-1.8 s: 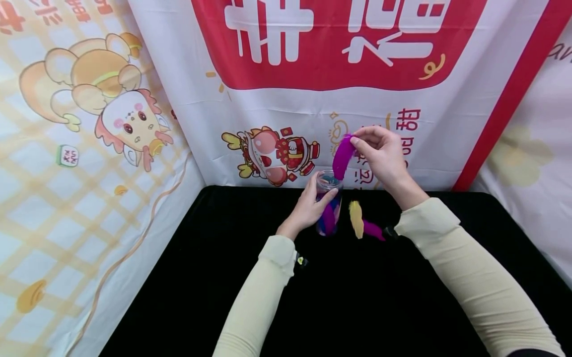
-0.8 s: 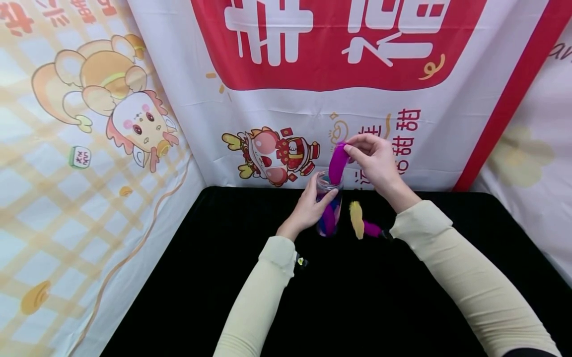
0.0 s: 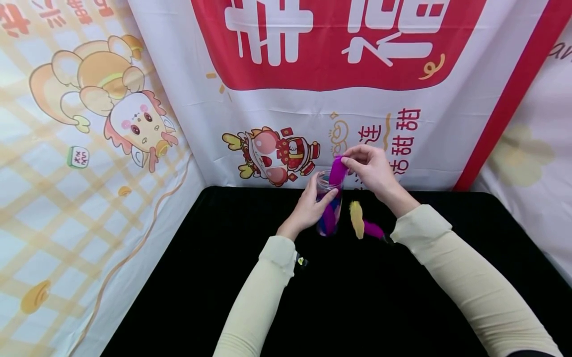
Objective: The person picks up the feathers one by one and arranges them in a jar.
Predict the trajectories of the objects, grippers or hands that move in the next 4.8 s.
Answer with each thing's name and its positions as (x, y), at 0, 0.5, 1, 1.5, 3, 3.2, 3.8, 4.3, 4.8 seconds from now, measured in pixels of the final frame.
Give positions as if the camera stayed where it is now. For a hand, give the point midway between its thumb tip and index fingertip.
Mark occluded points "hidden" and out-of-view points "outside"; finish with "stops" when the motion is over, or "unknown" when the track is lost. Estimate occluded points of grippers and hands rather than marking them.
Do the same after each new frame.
magenta feather: (337, 175) (336, 178) (333, 182) (332, 185) (329, 198) (329, 198) (329, 201) (329, 202) (329, 208)
right hand: (338, 157) (334, 164) (332, 167) (329, 171) (326, 179) stops

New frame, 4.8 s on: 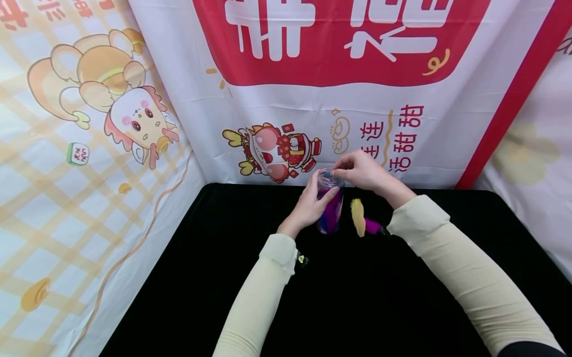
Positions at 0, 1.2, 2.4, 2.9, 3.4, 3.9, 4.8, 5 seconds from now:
right hand: (327, 174) (339, 169) (351, 176) (352, 179) (351, 183) (349, 190) (351, 200) (351, 200)

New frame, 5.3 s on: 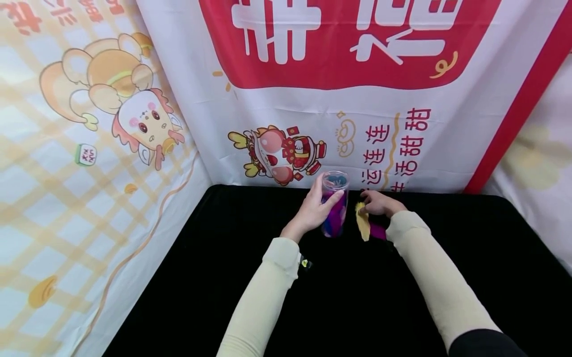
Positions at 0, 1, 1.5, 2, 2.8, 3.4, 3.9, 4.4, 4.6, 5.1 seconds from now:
yellow feather: (363, 222) (364, 223) (365, 224) (366, 225) (365, 223) (366, 221) (366, 219) (367, 213) (367, 212) (367, 208)
right hand: (356, 203) (358, 207) (361, 207) (364, 208) (362, 204) (362, 200) (363, 197) (366, 192) (366, 191) (366, 185)

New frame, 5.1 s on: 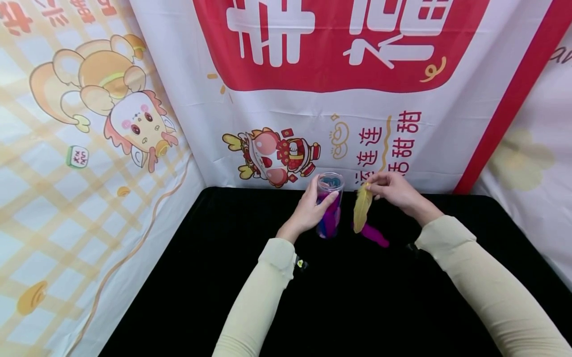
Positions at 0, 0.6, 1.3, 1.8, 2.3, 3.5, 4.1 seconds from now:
yellow feather: (361, 208) (362, 205) (361, 198) (361, 195) (361, 191) (350, 175) (347, 162)
right hand: (360, 186) (360, 180) (360, 173) (360, 169) (359, 164) (351, 148) (350, 134)

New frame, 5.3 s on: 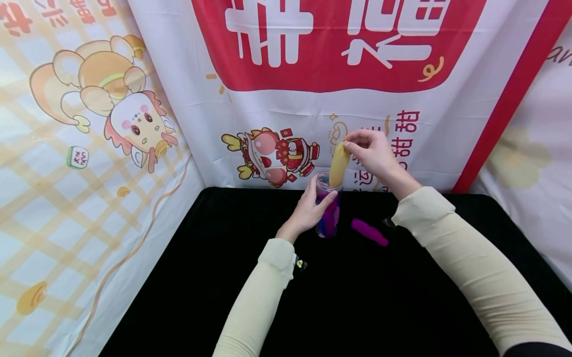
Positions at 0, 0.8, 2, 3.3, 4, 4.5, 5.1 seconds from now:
yellow feather: (339, 166) (335, 175) (330, 185) (328, 198) (329, 202) (328, 201) (328, 207)
right hand: (340, 143) (333, 156) (328, 167) (323, 180) (323, 182) (325, 176) (328, 174)

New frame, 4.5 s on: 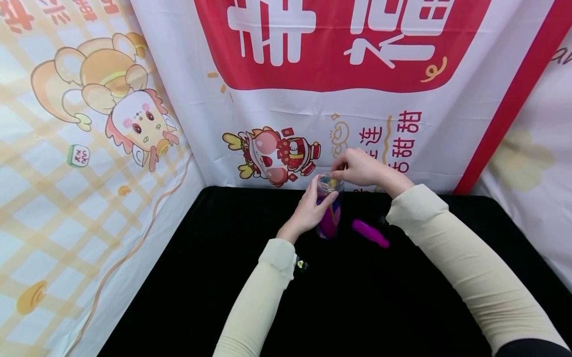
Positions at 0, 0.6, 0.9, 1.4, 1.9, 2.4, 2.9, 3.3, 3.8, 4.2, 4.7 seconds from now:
right hand: (327, 176) (330, 174) (333, 174) (339, 172) (346, 177) (351, 185) (353, 192) (355, 198) (354, 206) (354, 213) (352, 220)

